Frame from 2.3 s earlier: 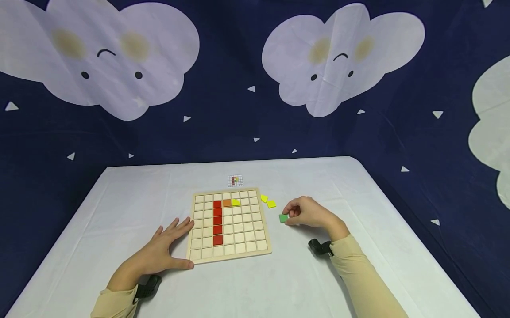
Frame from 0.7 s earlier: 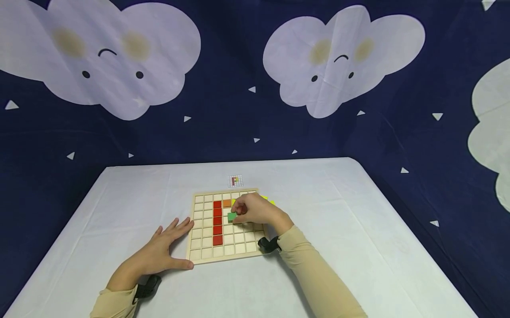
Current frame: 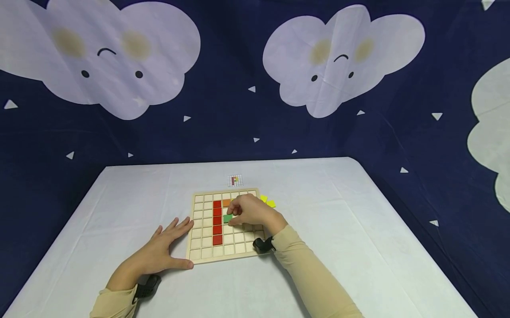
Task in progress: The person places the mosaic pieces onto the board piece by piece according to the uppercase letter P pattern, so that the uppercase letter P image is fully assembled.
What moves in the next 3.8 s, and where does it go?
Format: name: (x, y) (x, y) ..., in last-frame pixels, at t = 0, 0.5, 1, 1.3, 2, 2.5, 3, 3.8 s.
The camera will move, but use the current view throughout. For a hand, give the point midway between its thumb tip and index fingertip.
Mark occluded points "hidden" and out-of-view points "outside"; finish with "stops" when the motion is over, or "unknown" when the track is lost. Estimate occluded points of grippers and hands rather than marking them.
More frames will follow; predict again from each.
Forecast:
right hand: (230, 221) (230, 222) (230, 223) (229, 223) (234, 217) (256, 201) (266, 200) (265, 198)

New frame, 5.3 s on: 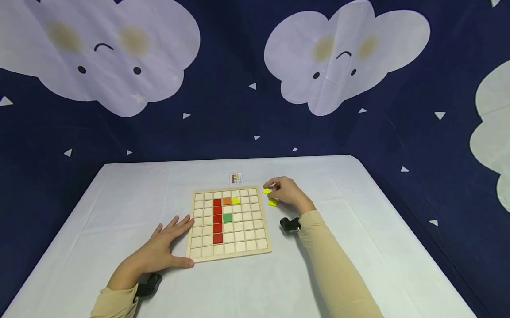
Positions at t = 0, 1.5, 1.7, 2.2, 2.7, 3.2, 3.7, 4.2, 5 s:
yellow quarter-circle tile: (267, 191) (266, 192) (267, 192) (266, 192) (262, 196) (253, 200) (244, 208) (241, 211) (237, 216)
right hand: (267, 192) (265, 193) (265, 193) (265, 193) (261, 197) (253, 203) (244, 210) (241, 213) (237, 218)

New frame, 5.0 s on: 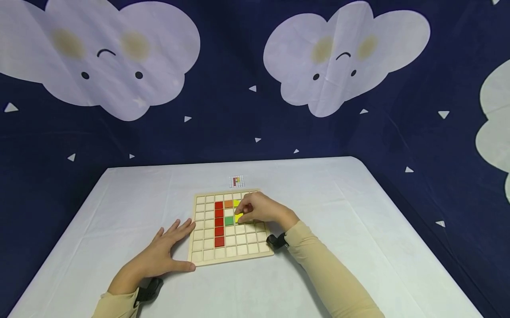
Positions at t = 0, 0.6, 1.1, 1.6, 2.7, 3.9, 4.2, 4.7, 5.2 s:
yellow square tile: hidden hidden hidden hidden (274, 204) (250, 206) (243, 206) (239, 209) (239, 210)
right hand: (238, 220) (238, 221) (244, 212) (268, 202) (278, 206) (254, 208) (247, 209) (243, 211) (242, 212)

